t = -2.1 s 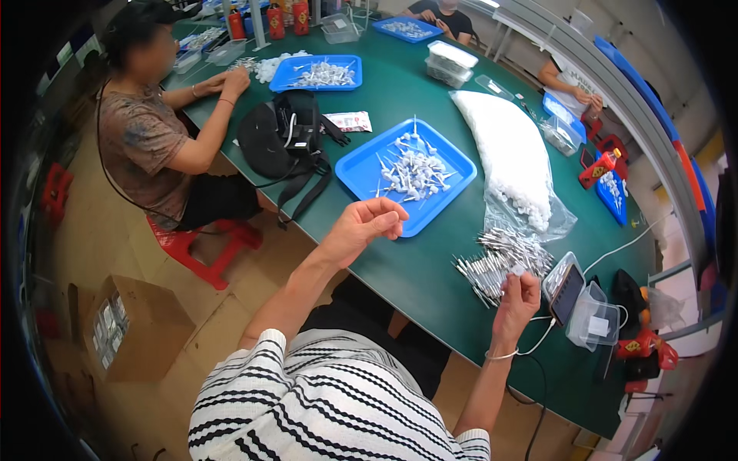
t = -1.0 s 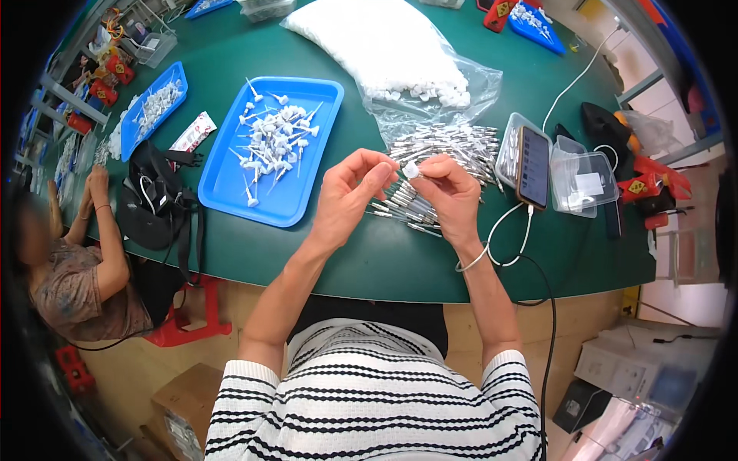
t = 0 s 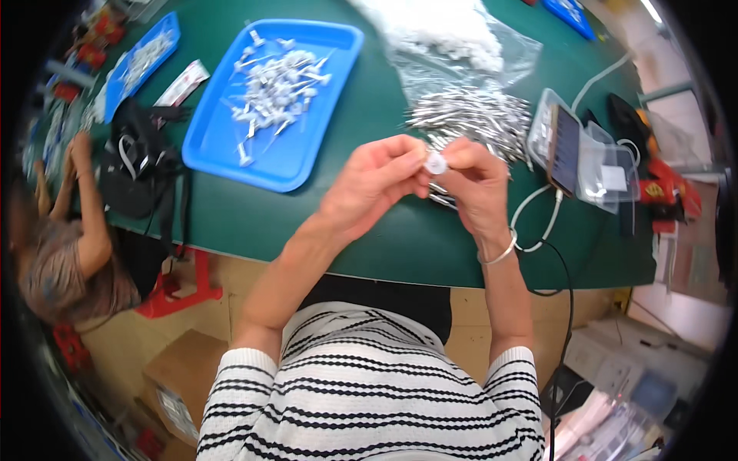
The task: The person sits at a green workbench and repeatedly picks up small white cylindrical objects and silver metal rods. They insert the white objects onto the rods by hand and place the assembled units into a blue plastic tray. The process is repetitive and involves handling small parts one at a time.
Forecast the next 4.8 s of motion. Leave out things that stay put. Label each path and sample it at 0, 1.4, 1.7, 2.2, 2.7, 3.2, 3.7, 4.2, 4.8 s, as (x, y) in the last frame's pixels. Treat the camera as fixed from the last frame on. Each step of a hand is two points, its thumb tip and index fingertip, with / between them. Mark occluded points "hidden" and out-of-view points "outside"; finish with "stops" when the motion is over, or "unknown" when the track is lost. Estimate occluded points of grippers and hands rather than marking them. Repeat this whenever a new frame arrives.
thin silver and white rod: hidden hidden (406, 180) (544, 139) (541, 137) (485, 134) (485, 134) (492, 139) (477, 140)
left hand: (419, 150)/(427, 162) (379, 181)/(381, 171) (379, 181)/(380, 176) (456, 88)/(442, 91) (446, 72)/(436, 68) (443, 142)/(447, 129) (430, 130)/(436, 124) (447, 145)/(449, 137) (450, 142)/(448, 135)
right hand: (434, 176)/(442, 165) (452, 195)/(455, 192) (464, 203)/(466, 199) (532, 139)/(525, 133) (537, 135)/(525, 128) (489, 134)/(475, 127) (479, 136)/(477, 132) (489, 141)/(487, 132) (478, 143)/(475, 132)

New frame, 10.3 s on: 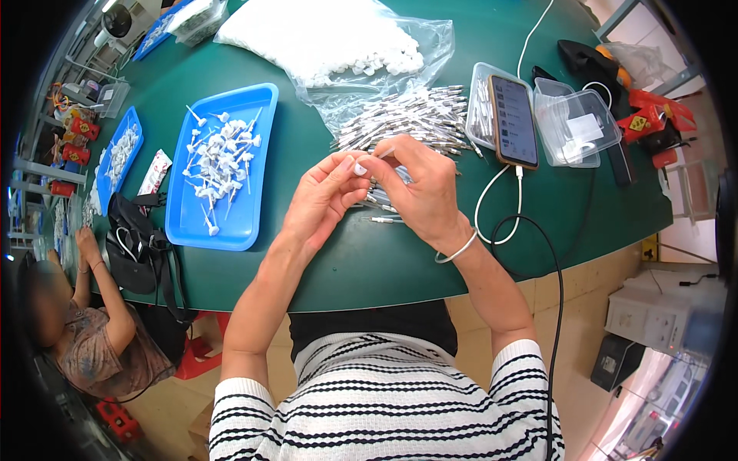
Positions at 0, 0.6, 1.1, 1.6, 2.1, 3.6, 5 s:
left hand: (348, 158)/(363, 157) (348, 158)/(363, 158) (347, 158)/(358, 157) (346, 157)/(348, 143) (353, 171)/(355, 151) (360, 187)/(358, 164) (354, 175)/(350, 167)
right hand: (370, 161)/(378, 159) (369, 165)/(376, 160) (370, 162)/(373, 157) (376, 167)/(373, 163) (381, 171)/(382, 168) (372, 185)/(367, 182) (372, 175)/(370, 166)

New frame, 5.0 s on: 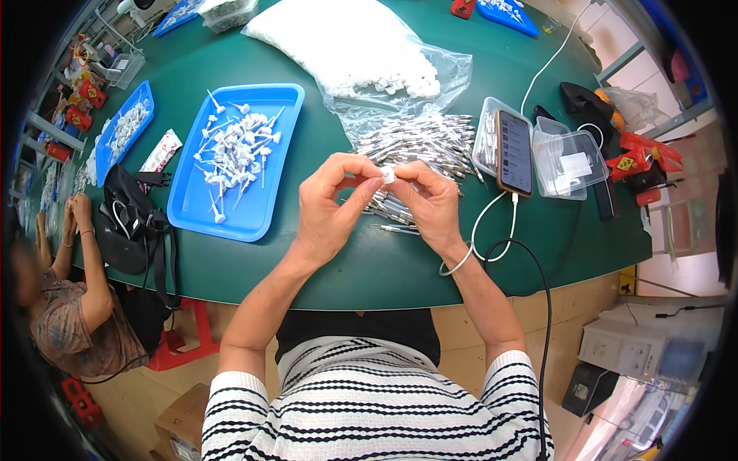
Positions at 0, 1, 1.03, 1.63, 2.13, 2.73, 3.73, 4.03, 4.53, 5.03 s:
small white plastic cap: (387, 174) (379, 177) (379, 174) (369, 177) (380, 177) (385, 176) (385, 183) (389, 183) hidden hidden
left hand: (377, 183)/(375, 174) (366, 168)/(370, 170) (363, 169)/(368, 172) (361, 170)/(369, 179) (368, 170)/(375, 179) (371, 172)/(376, 179) (361, 165)/(369, 174) (377, 176)/(381, 190) (243, 157)/(262, 150) (329, 214)/(330, 202)
right hand: (390, 185)/(388, 176) (391, 186)/(397, 178) (390, 185)/(396, 177) (385, 188)/(388, 179) (387, 187)/(392, 178) (389, 189)/(394, 180) (386, 195)/(391, 186) (390, 193)/(394, 184) (425, 158)/(435, 132) (411, 161)/(414, 140)

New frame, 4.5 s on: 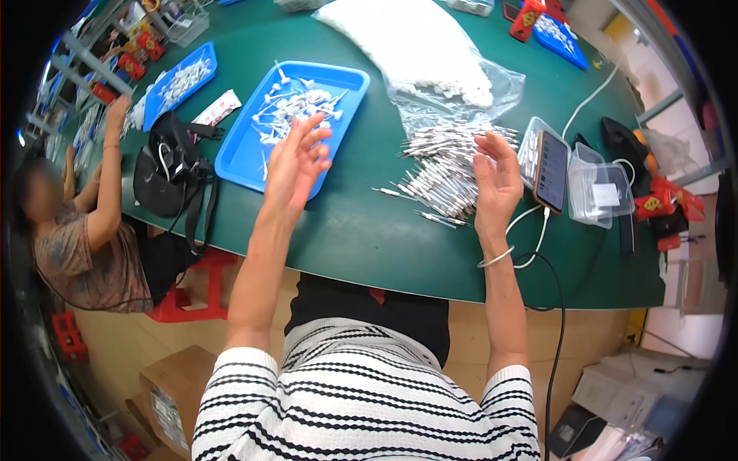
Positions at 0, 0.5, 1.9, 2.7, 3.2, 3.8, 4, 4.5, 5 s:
thin silver and white rod: (393, 192) (393, 196) (444, 172) (457, 168) (468, 164) (470, 163) stops
left hand: (309, 121)/(327, 120) (377, 194)/(380, 182) (415, 170)/(415, 180) (433, 169)/(431, 166) (441, 163)/(442, 161) stops
right hand: (475, 156)/(487, 135) (462, 158)/(467, 139) (440, 175)/(435, 168) (453, 171)/(450, 162) (464, 167)/(462, 157) (466, 167)/(464, 156) (466, 167)/(464, 156) (465, 167)/(463, 156) (472, 163)/(469, 154)

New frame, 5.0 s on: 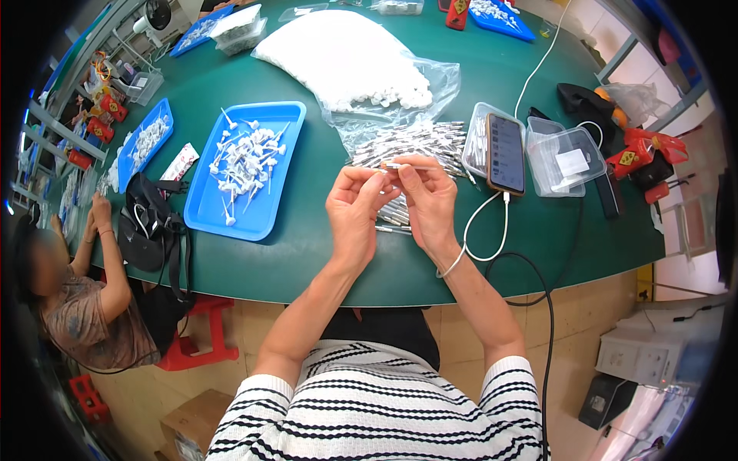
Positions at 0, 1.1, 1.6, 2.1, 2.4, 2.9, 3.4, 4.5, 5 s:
thin silver and white rod: (407, 167) (408, 154) (390, 165) (394, 164) (391, 167) (392, 166) (392, 166) (391, 167) (387, 171)
left hand: (376, 175)/(374, 176) (351, 170)/(359, 170) (349, 164)/(362, 168) (352, 170)/(362, 166) (349, 164)/(360, 160) (353, 167)/(366, 170) stops
right hand: (405, 168)/(401, 161) (404, 154)/(396, 155) (385, 166)/(379, 163) (388, 165)/(381, 163) (386, 167)/(378, 167) (385, 167)/(382, 165) (384, 166)/(381, 166) (380, 167)/(381, 167) (377, 172)/(380, 169)

